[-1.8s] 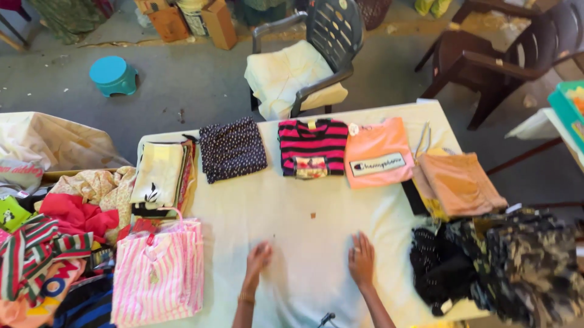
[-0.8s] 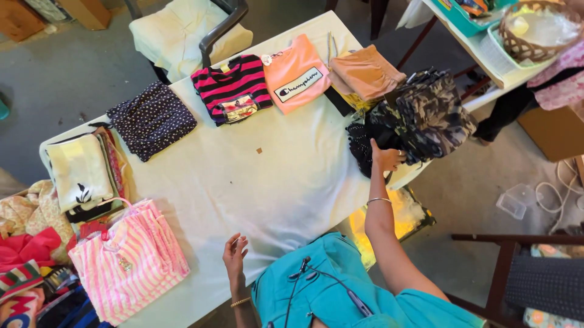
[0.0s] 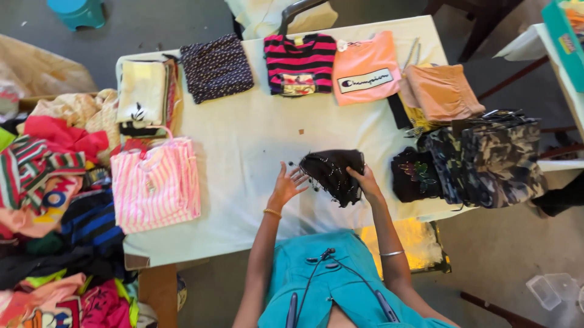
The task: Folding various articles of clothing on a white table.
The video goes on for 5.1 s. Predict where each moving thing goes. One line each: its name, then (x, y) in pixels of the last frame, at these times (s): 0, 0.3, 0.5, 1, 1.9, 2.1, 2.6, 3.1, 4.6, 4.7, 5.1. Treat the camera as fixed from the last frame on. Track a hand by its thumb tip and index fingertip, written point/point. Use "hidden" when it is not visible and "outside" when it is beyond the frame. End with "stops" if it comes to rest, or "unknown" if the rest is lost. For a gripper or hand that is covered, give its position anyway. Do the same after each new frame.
black beaded garment: (334, 173) (318, 177) (310, 174) (315, 175) (328, 185) (331, 188) (401, 172) (412, 163) hidden hidden hidden
black Gucci T-shirt: (59, 264) (59, 264) (59, 264) (59, 264) (59, 264) (59, 264) (59, 264) (59, 264) (59, 264) (59, 264) (32, 258)
left hand: (282, 161)/(303, 166) (300, 161)/(299, 168) (305, 164)/(285, 166) (297, 169)/(286, 163) (327, 216)/(338, 201) (332, 229)/(341, 205) (321, 198)/(325, 188) (307, 192)/(308, 182) (63, 276)/(64, 271) (33, 290)/(33, 286) (48, 243)/(47, 240)
right hand: (349, 169)/(352, 161) (344, 174)/(355, 162) (320, 167)/(325, 151) (325, 193)/(319, 178) (333, 189)/(351, 180) (331, 192)/(347, 187) (392, 177)/(410, 171) (384, 171)/(414, 164) (272, 173)/(282, 163) stops

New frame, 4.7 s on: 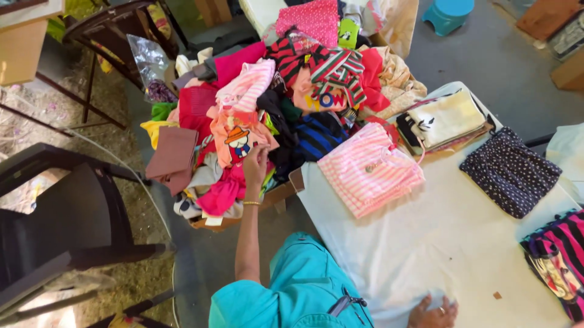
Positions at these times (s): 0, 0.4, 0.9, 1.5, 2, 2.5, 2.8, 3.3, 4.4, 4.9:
black Gucci T-shirt: (280, 130) (273, 124) (288, 74) (412, 284) (442, 298) (433, 277) (524, 304) (447, 236) (534, 263) (452, 265)
left hand: (267, 149)/(268, 146) (286, 127)/(288, 126) (348, 106)/(354, 104) (433, 228)/(445, 230) (475, 268)/(480, 283) (460, 240)/(464, 234) (447, 200)/(450, 197) (392, 252)/(377, 242) (483, 138)/(479, 138) (377, 194)/(374, 187)
right hand: (431, 289)/(445, 298) (428, 288)/(442, 293) (396, 256)/(421, 253) outside outside (473, 320)/(481, 317) outside outside outside outside

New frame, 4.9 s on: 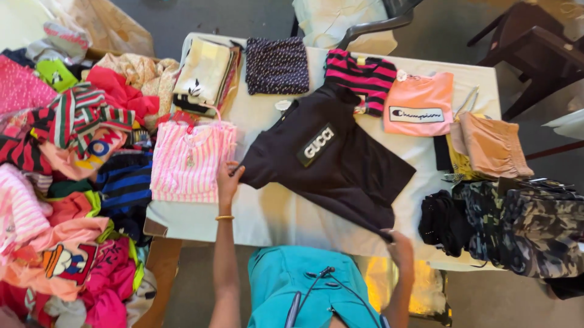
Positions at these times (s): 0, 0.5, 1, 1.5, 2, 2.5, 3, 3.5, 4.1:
black Gucci T-shirt: (330, 159) (326, 158) (327, 152) (328, 165) (330, 162) (334, 165) (332, 226) (344, 142) (342, 143)
left hand: (243, 165)/(237, 162) (243, 198)/(244, 177) (246, 186)/(246, 182) (236, 199)/(238, 193) (240, 191)/(240, 188) (246, 190)/(244, 187) (231, 217)/(235, 208) (266, 84)/(257, 72) (308, 211)/(302, 193)
right hand: (388, 239)/(383, 229) (363, 234)/(365, 228) (399, 212)/(400, 207) (366, 252)/(369, 244) (377, 240)/(378, 232) (420, 229)/(423, 220) (432, 263)/(430, 251) (435, 156)/(445, 150) (374, 197)/(379, 191)

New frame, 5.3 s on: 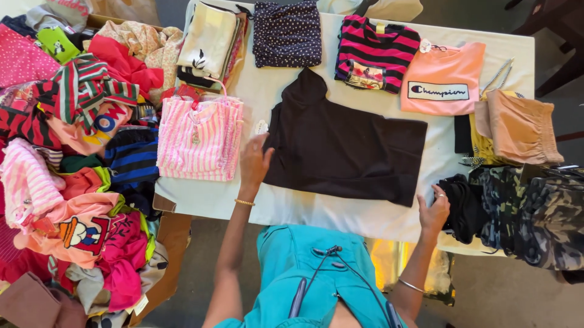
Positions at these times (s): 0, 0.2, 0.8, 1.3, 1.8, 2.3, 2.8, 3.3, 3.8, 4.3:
black Gucci T-shirt: (342, 148) (342, 148) (336, 154) (339, 158) (346, 151) (344, 159) (349, 158) (345, 169) (331, 173) (328, 174)
left hand: (272, 148)/(266, 134) (266, 170)/(253, 163) (257, 185)/(246, 183) (255, 189)/(245, 187) (280, 146)/(276, 137) (316, 91)/(322, 83) (296, 114)/(300, 110) (304, 175)/(301, 166) (402, 243)/(406, 226) (400, 221)/(404, 218)
right hand: (418, 195)/(434, 185) (408, 206)/(426, 204) (415, 221)/(422, 222) (412, 223)/(416, 224) (420, 196)/(428, 195) (418, 140)/(419, 128) (425, 155)/(426, 150) (421, 184)/(424, 179) (407, 167)/(418, 160) (409, 169)/(421, 171)

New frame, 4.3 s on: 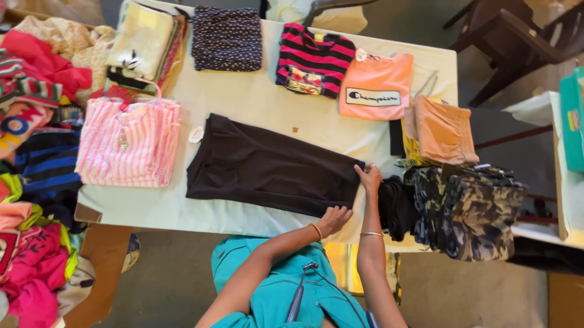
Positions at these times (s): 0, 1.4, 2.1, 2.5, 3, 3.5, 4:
black Gucci T-shirt: (274, 169) (228, 155) (232, 159) (263, 167) (290, 110) (263, 156) (263, 155)
left hand: (343, 215)/(347, 212) (215, 183)/(212, 176) (279, 170)/(280, 170) (277, 125)/(274, 126) (247, 139)/(255, 133) (210, 189)/(211, 181) (222, 175)/(216, 173)
right hand: (355, 165)/(366, 166) (281, 173)/(299, 168) (254, 187)/(263, 179) (290, 164)/(300, 158) (307, 162)/(301, 155) (294, 198)/(300, 193) (296, 146)/(299, 142)

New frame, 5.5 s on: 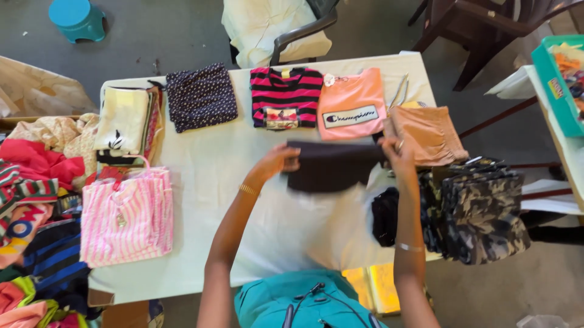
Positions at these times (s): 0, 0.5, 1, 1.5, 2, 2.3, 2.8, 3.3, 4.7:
pink and black striped shirt: (286, 97) (286, 97) (286, 97) (286, 97) (286, 97) (286, 97) (286, 97) (279, 112) (290, 114)
black Gucci T-shirt: (332, 165) (349, 107) (345, 120) (366, 112) (377, 49) (362, 107) stops
left hand: (296, 150)/(297, 148) (329, 137)/(325, 135) (336, 136)/(325, 140) (331, 100)/(334, 104) (359, 51)/(351, 49) (331, 129)/(327, 127) (262, 127)/(245, 140) (264, 133)/(249, 136) (142, 254)/(139, 247)
right hand: (385, 143)/(382, 144) (395, 122)/(395, 119) (367, 122)/(386, 113) (388, 92)/(390, 95) (418, 48)/(422, 42) (407, 110)/(419, 105) (315, 143)/(314, 144) (295, 131)/(301, 128) (292, 234)/(296, 227)

